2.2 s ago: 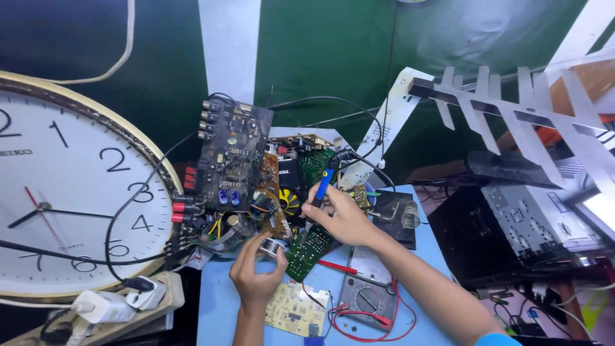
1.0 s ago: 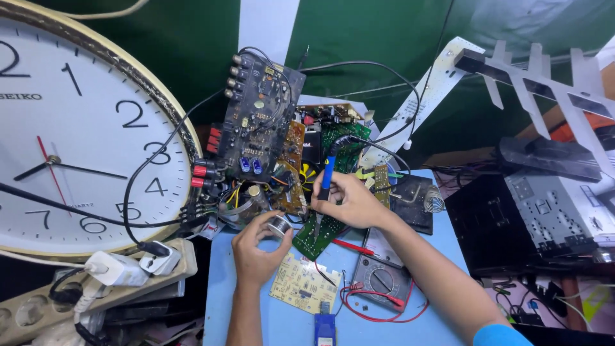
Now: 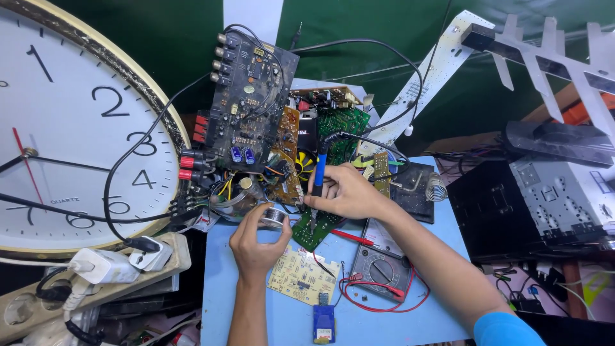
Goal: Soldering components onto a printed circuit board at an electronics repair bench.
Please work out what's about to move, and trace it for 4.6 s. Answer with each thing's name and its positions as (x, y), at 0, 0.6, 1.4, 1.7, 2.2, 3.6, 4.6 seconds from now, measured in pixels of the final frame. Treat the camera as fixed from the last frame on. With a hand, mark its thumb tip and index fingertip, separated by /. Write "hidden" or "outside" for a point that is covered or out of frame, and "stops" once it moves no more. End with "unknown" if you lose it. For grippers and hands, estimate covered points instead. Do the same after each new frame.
blue soldering iron: (319, 179) (318, 179) (326, 177) (333, 180) (342, 170) stops
solder wire spool: (274, 218) (273, 219) (272, 220) (269, 224) (268, 229) (263, 230) (263, 230)
left hand: (284, 218)/(270, 206) (283, 218)/(269, 208) (283, 221)/(269, 211) (282, 223)/(270, 212) (283, 227)/(269, 221) stops
right hand: (308, 202)/(308, 194) (308, 202)/(308, 195) (312, 195)/(314, 186) (316, 195)/(319, 190) (317, 186)/(322, 183) stops

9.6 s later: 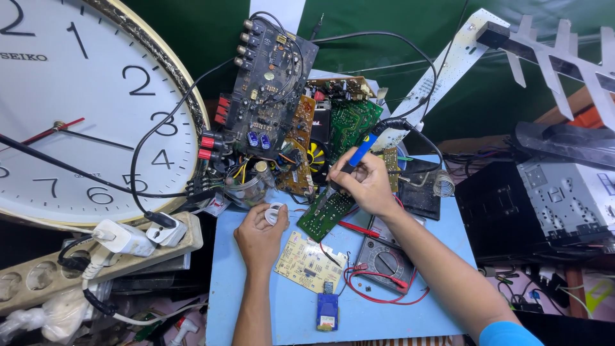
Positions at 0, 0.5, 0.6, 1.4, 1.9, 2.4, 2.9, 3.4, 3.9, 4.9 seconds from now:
blue soldering iron: (357, 158) (362, 155) (365, 154) (373, 159) (385, 169) (378, 174) (360, 176) (357, 178) (370, 177) (374, 178)
solder wire spool: (273, 214) (271, 216) (271, 216) (269, 222) (271, 234) (273, 235) (278, 238) (279, 237) (273, 234) (272, 233)
left hand: (288, 210)/(277, 208) (285, 210)/(276, 209) (284, 208)/(276, 209) (288, 218)/(285, 216) (296, 230)/(288, 229) (297, 231)/(297, 232) (300, 237)/(303, 234) (299, 234)/(300, 233) (297, 227)/(296, 226) (295, 224)/(295, 224)
right hand: (329, 170)/(335, 169) (332, 169)/(338, 168) (334, 167)/(340, 168) (342, 169)/(348, 170) (357, 173)/(363, 174) (350, 182)/(355, 179) (338, 184)/(345, 177) (334, 189)/(342, 185) (349, 182)/(357, 176) (355, 183)/(360, 178)

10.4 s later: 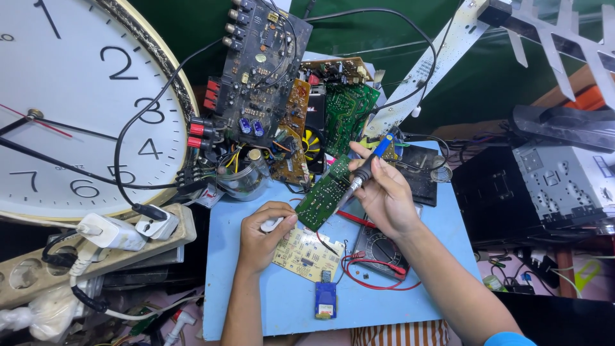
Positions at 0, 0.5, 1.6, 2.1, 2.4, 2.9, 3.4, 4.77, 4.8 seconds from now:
right hand: (372, 160)/(353, 145) (373, 161)/(353, 145) (359, 163)/(359, 166) stops

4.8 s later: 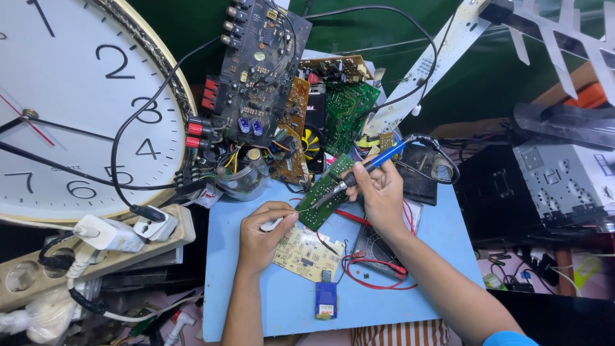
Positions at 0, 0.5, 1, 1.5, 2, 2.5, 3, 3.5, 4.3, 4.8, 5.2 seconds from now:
blue soldering iron: (374, 162) (373, 163) (372, 163) (374, 163) (371, 166) (374, 164) (373, 163) (378, 165) (382, 165) (393, 171) (397, 171)
solder wire spool: (270, 225) (269, 225) (269, 225) (268, 224) (267, 223) (267, 223) (267, 222) (278, 217) (284, 218) stops
narrow green circuit board: (325, 192) (324, 193) (325, 193) (327, 193) (325, 193) (326, 193) (327, 193) (354, 203) stops
left hand: (295, 217)/(296, 212) (295, 217)/(296, 211) (294, 216)/(295, 210) (293, 214)/(294, 209) (292, 213)/(293, 209) (292, 213)/(293, 208) (291, 211)/(292, 208) (293, 206)/(294, 203) (299, 209)/(295, 206) (404, 173)/(400, 167) (406, 169)/(407, 168)
right hand: (357, 165)/(359, 164) (356, 164)/(358, 165) (354, 165)/(357, 167) (352, 166)/(355, 164) (352, 169)/(354, 165) (355, 168)/(357, 163) (353, 167)/(356, 162) (358, 169)/(365, 161) (361, 171)/(365, 161) (355, 179)/(360, 168) (354, 175)/(359, 166)

